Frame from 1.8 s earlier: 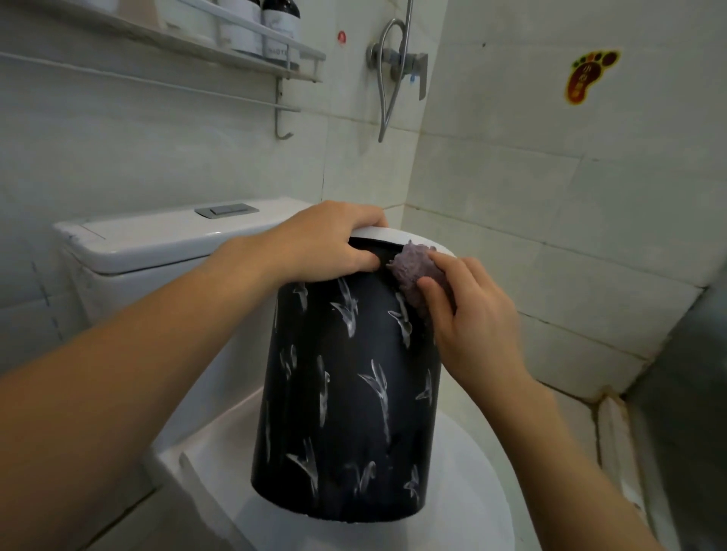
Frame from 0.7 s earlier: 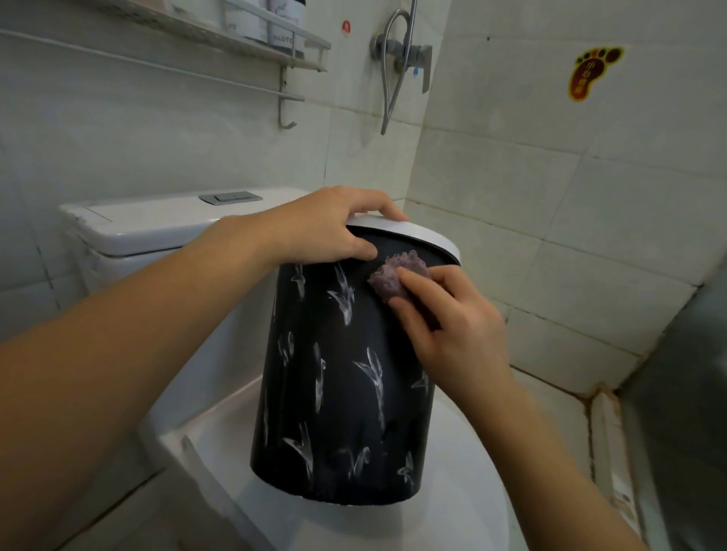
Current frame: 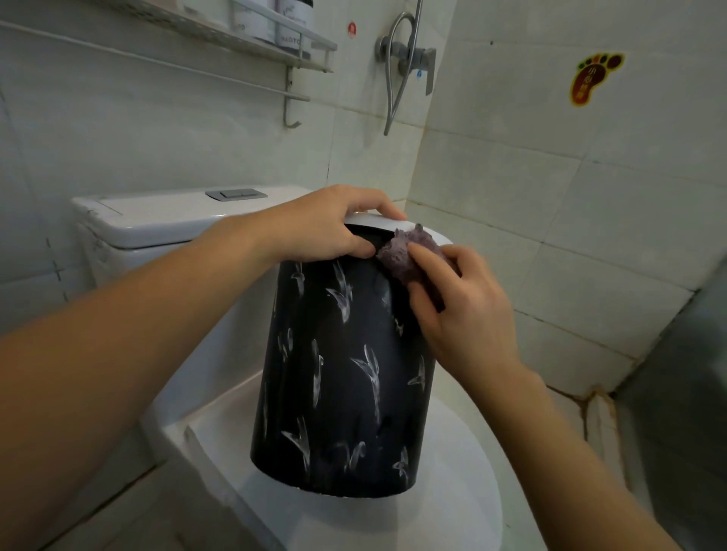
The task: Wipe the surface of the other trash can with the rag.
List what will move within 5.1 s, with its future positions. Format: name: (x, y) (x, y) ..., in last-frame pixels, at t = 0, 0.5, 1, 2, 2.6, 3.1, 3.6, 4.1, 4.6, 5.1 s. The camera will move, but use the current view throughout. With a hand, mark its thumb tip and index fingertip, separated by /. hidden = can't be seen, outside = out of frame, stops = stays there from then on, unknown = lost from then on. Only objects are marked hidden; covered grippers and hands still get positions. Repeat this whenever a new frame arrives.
black trash can with white rim and deer print: (350, 356) (351, 353) (349, 348) (350, 346) (353, 346) (353, 344) (352, 343) (352, 341) stops
purple rag: (409, 256) (395, 283) (396, 294) (381, 326) (383, 318) (369, 329) (386, 354) (387, 369) (369, 388) (380, 386)
left hand: (372, 247)/(404, 220) (373, 246)/(407, 216) (374, 248)/(408, 212) (381, 267)/(408, 216) stops
right hand: (417, 281)/(415, 248) (400, 305)/(401, 280) (403, 314)/(402, 285) (387, 348)/(385, 316) (386, 340)/(387, 309) (376, 353)/(373, 322) (396, 378)/(393, 347) (396, 393)/(394, 358) (379, 414)/(374, 380) (388, 412)/(384, 377)

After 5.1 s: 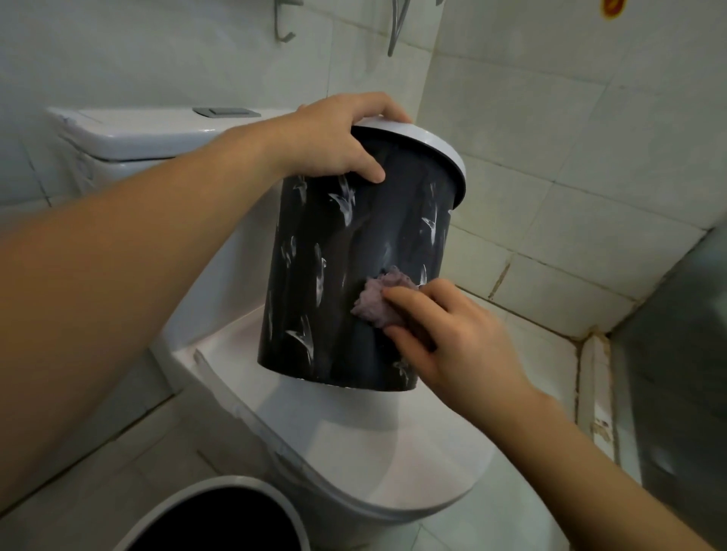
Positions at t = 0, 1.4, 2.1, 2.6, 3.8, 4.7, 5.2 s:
black trash can with white rim and deer print: (357, 256) (366, 260) (370, 268) (371, 272) (362, 275) (353, 271) (349, 269)
purple rag: (383, 300) (366, 363) (362, 347) (392, 283) (435, 186) (423, 185) (415, 190)
left hand: (385, 179)/(413, 127) (385, 193)/(417, 127) (385, 201)/(425, 129) (385, 208)/(426, 130) (384, 189)/(425, 132) (381, 189)/(409, 128) (364, 191)/(390, 123)
right hand: (391, 324)/(387, 291) (375, 384)/(365, 356) (377, 370)/(361, 341) (402, 308)/(395, 272) (437, 208)/(440, 173) (427, 206)/(430, 172) (415, 213)/(420, 177)

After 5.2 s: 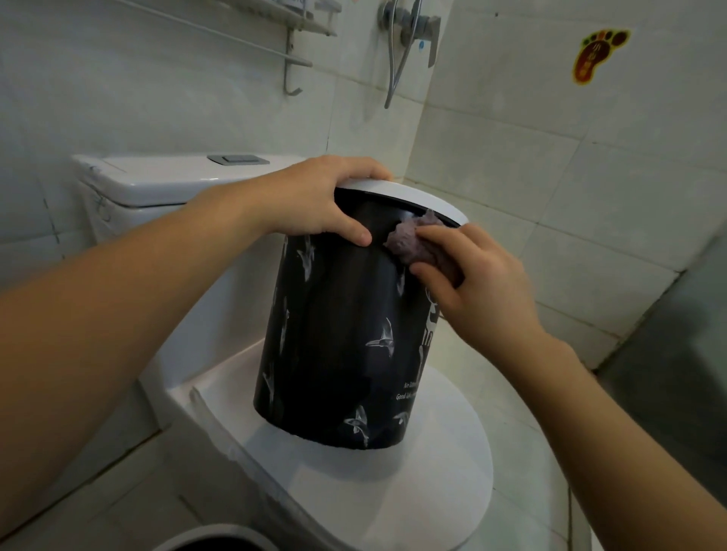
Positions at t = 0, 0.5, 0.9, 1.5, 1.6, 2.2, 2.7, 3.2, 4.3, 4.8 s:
black trash can with white rim and deer print: (353, 312) (355, 313) (352, 308) (347, 307) (346, 304) (347, 304) (347, 303) (348, 301) stops
purple rag: (417, 242) (412, 251) (395, 304) (395, 269) (387, 276) (381, 277) (382, 293) (378, 300) (384, 316) (361, 359)
right hand: (417, 264)/(421, 230) (416, 273)/(416, 242) (403, 324)/(398, 293) (400, 290)/(398, 257) (392, 295)/(391, 263) (386, 299)/(385, 267) (386, 312)/(387, 282) (383, 317)/(382, 288) (389, 336)/(389, 306) (371, 377)/(364, 351)

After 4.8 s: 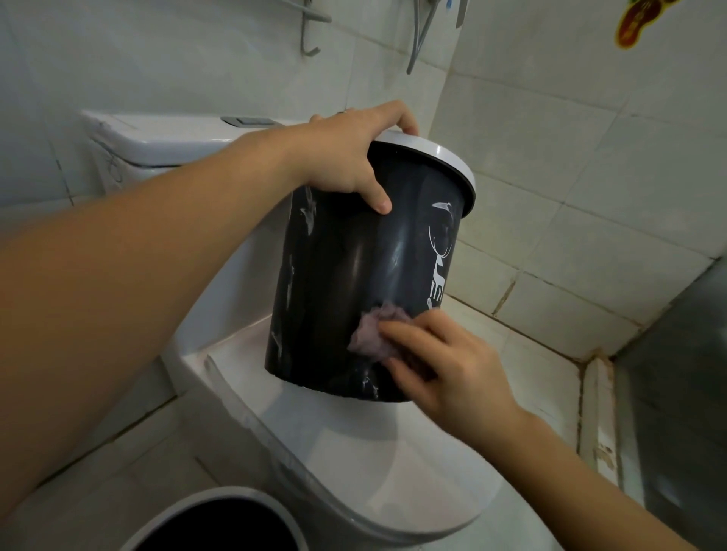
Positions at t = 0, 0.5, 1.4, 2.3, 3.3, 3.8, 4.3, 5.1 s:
black trash can with white rim and deer print: (365, 268) (366, 267) (367, 268) (365, 269) (365, 269) (371, 274) (373, 284) (373, 291)
purple rag: (379, 333) (344, 365) (408, 335) (398, 353) (376, 376) (373, 380) (411, 249) (404, 259)
left hand: (391, 208)/(411, 140) (391, 211)/(412, 140) (387, 210)/(412, 141) (383, 214)/(411, 141) (390, 206)/(394, 136) (393, 220)/(434, 141) (393, 216)/(436, 157) (396, 209)/(446, 161)
right hand: (389, 351)/(383, 325) (355, 385)/(345, 363) (417, 353)/(414, 324) (411, 370)/(405, 346) (388, 389)/(379, 369) (387, 394)/(377, 373) (415, 270)/(417, 237) (415, 285)/(409, 250)

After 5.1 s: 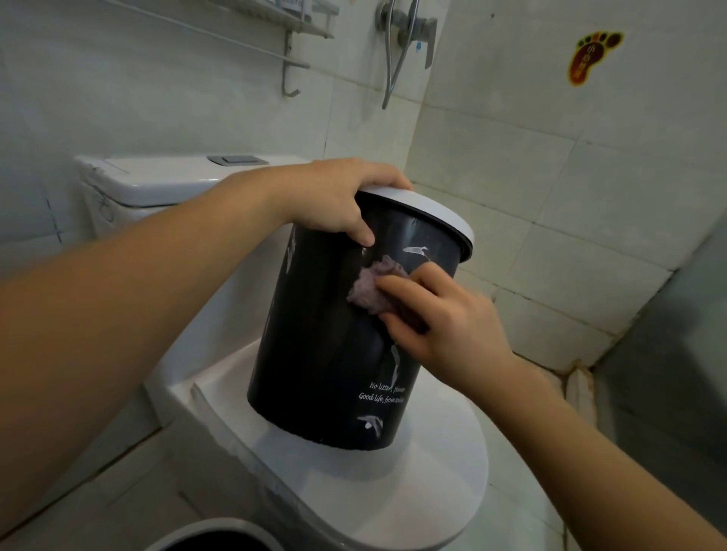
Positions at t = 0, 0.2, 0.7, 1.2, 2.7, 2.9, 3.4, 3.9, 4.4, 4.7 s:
purple rag: (378, 286) (393, 247) (420, 246) (443, 254) (419, 279) (413, 276) (401, 281) (397, 295) (385, 316) (387, 318)
left hand: (370, 241)/(412, 197) (371, 238)/(416, 197) (366, 236)/(406, 196) (367, 238)/(407, 196) (370, 243)/(400, 194) (359, 239)/(392, 190) (388, 250)/(415, 185) (377, 247)/(411, 187) (375, 247)/(401, 186) (372, 244)/(402, 187)
right hand: (389, 309)/(382, 278) (394, 269)/(395, 236) (418, 260)/(422, 230) (436, 265)/(446, 240) (418, 296)/(423, 267) (413, 293)/(420, 263) (401, 298)/(408, 270) (399, 312)/(400, 286) (389, 337)/(388, 306) (394, 333)/(392, 307)

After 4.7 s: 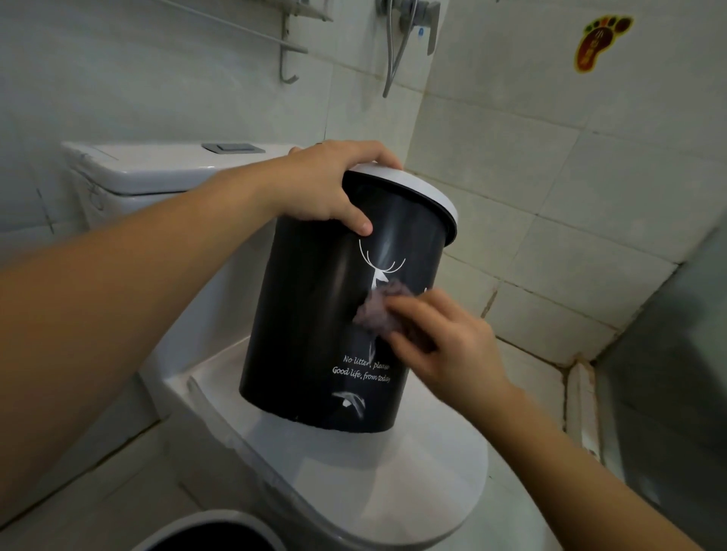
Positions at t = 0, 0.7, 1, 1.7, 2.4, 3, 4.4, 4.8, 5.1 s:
purple rag: (385, 310) (393, 292) (368, 353) (383, 287) (351, 386) (355, 401) (370, 403) (373, 408) (396, 326)
right hand: (392, 326)/(390, 299) (394, 308)/(399, 282) (380, 363)/(373, 343) (387, 301)/(389, 275) (362, 403)/(353, 379) (369, 414)/(360, 395) (383, 410)/(370, 393) (386, 415)/(374, 397) (399, 342)/(397, 318)

